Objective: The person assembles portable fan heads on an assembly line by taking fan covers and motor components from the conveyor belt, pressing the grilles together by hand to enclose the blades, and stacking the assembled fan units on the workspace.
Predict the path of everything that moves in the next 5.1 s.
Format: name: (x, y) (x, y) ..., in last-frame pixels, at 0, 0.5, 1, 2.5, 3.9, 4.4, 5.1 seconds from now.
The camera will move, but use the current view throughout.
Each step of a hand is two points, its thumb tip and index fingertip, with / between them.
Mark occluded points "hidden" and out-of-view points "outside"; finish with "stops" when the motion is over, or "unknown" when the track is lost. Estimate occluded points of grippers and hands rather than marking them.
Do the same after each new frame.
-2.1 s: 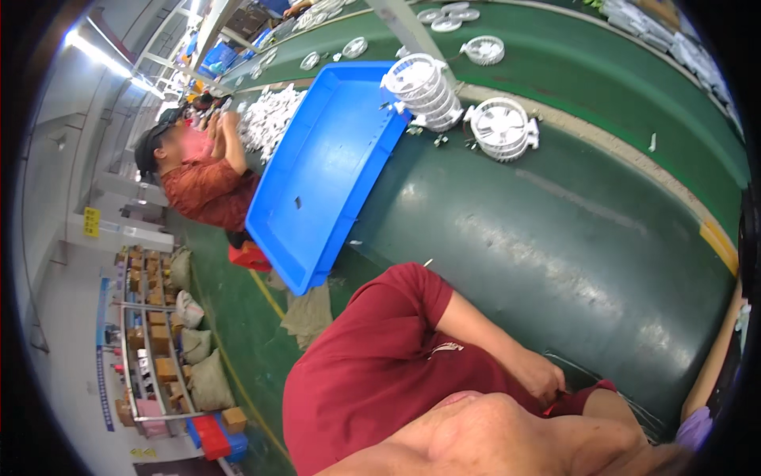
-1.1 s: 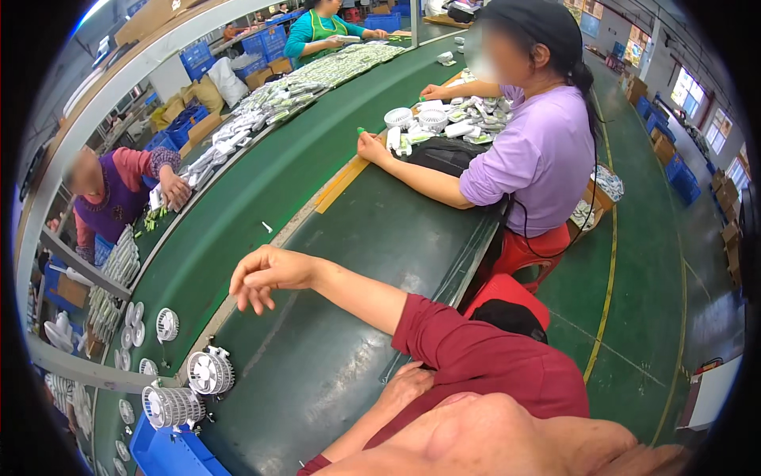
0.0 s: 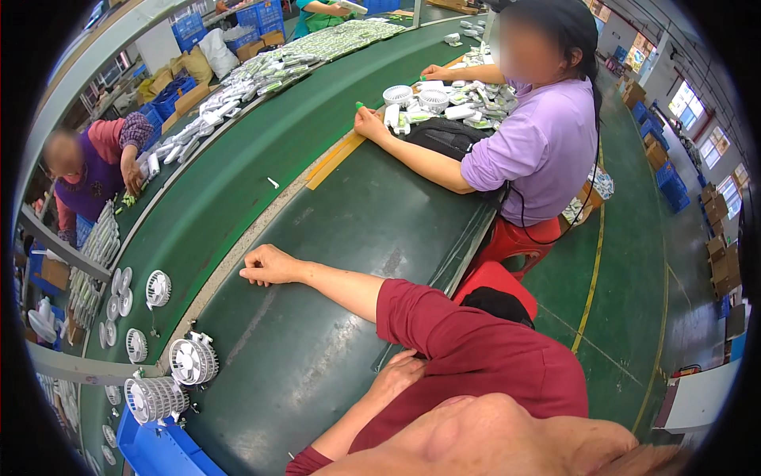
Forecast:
white fan head with blades: (157, 288) (157, 288) (157, 288) (157, 288) (201, 237) (197, 358) hidden
white fan head with blades: (136, 345) (136, 345) (136, 345) (136, 345) (200, 234) (206, 344) (218, 338)
round white fan grille: hidden hidden hidden (153, 249) (153, 249) (153, 249) (178, 213)
left hand: (418, 378)/(424, 369) (419, 379)/(426, 370) (431, 373)/(433, 364) (228, 323)/(203, 311) (227, 248)/(200, 216) (258, 325)/(217, 301) (317, 294)/(315, 294)
right hand: (242, 273)/(259, 278) (241, 274)/(257, 279) (249, 267)/(261, 272) (244, 263)/(255, 270) (250, 268)/(261, 276) (254, 256)/(262, 264) (185, 204)/(162, 186)

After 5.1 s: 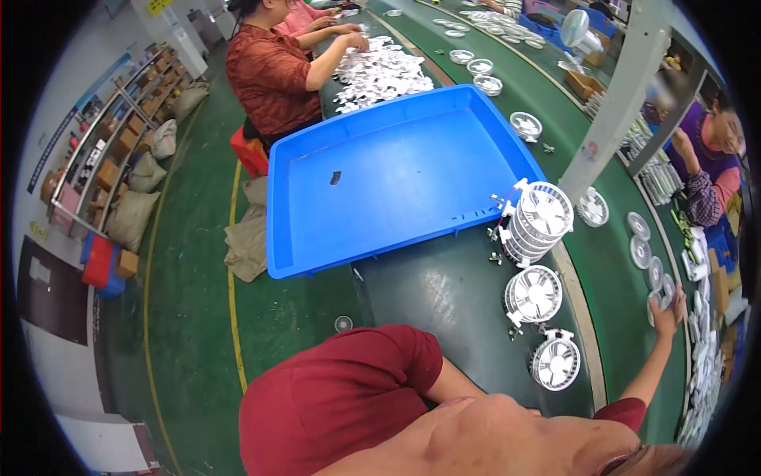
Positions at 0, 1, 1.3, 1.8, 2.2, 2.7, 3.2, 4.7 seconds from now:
white fan head with blades: (592, 207) (592, 207) (592, 207) (592, 207) (592, 207) (592, 207) (592, 207) (630, 311)
round white fan grille: (639, 226) (639, 226) (639, 226) (639, 226) (639, 226) (677, 321) (678, 383) (567, 465)
round white fan grille: (640, 251) (640, 251) (640, 251) (640, 251) (647, 277) (645, 326) (650, 373) (527, 430)
round white fan grille: hidden (659, 354) (624, 381) (538, 425) stops
round white fan grille: (655, 309) hidden hidden (545, 423) (539, 422) (541, 419) (540, 418) (493, 415)
left hand: (520, 449)/(522, 447) (518, 446)/(519, 443) (514, 442)/(514, 441) (508, 442)/(515, 442) (508, 446)/(515, 444) (509, 441)/(513, 441) (510, 439)/(515, 439) (619, 282)/(613, 273)
right hand: (654, 301)/(678, 282) (656, 333)/(659, 325) (629, 375)/(628, 374) (616, 349)/(626, 334) (633, 279)/(651, 264) (629, 327)/(648, 318) (633, 370)/(656, 368) (513, 408)/(534, 406)

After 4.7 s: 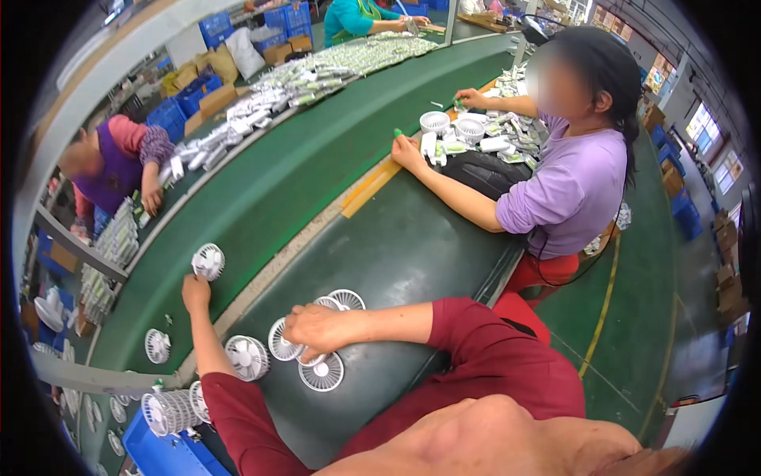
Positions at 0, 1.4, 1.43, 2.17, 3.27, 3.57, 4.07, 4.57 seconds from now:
white fan head with blades: (208, 261) (251, 344) (252, 344) (235, 352) (308, 203) stops
white fan head with blades: (157, 345) (157, 345) (157, 345) (157, 345) (197, 297) (192, 290) (222, 316) (262, 343)
round white fan grille: (285, 339) (247, 333) (248, 332) (237, 351) (307, 201) stops
round white fan grille: (312, 350) (326, 356) (326, 356) (326, 356) (326, 356) (319, 364) (313, 352) (258, 369)
left hand: (198, 272)/(196, 278) (212, 339)/(224, 315) (213, 339)/(224, 315) (240, 338)/(207, 340) (193, 286)/(192, 282) (176, 286)/(174, 287) (203, 330)/(206, 309) (228, 352)/(237, 327)
right hand: (308, 361)/(300, 340) (239, 306)/(230, 301) (239, 309)/(230, 302) (229, 342)/(210, 324) (334, 361)/(306, 341) (323, 361)/(306, 342) (311, 350)/(306, 335) (283, 382)/(261, 356)

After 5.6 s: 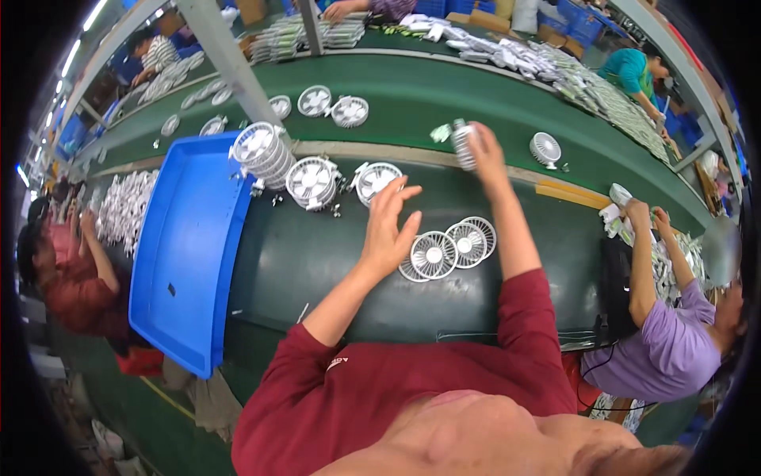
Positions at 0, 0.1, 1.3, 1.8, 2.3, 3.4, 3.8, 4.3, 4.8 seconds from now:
white fan head with blades: (378, 183) (378, 183) (429, 167) (423, 170) (424, 171) (515, 146) stops
white fan head with blades: (467, 145) (500, 148) (533, 157) stops
white fan head with blades: (314, 101) (314, 101) (314, 101) (314, 101) (314, 101) (398, 113) (403, 126) (385, 140) (437, 175)
round white fan grille: (472, 145) (502, 146) (534, 156) stops
round white fan grille: (434, 255) (434, 255) (458, 169) (429, 169) (429, 170) (516, 146) stops
round white fan grille: (465, 244) (465, 244) (465, 244) (465, 244) (465, 244) (455, 247) (473, 234) (481, 180) (436, 181)
left hand: (420, 214)/(414, 185) (399, 208)/(397, 184) (413, 146)/(419, 142) (406, 147)/(427, 143) (433, 171)/(421, 153) (396, 106)/(399, 98) (390, 112)/(385, 110) (371, 127)/(376, 133) (407, 153)/(433, 156)
right hand: (475, 140)/(478, 129) (494, 148)/(507, 135) (455, 173)/(463, 143) (423, 187)/(434, 141) (443, 168)/(431, 146) (454, 262)/(463, 224) (476, 228)/(484, 214) (489, 175)/(495, 168) (427, 199)/(442, 176)

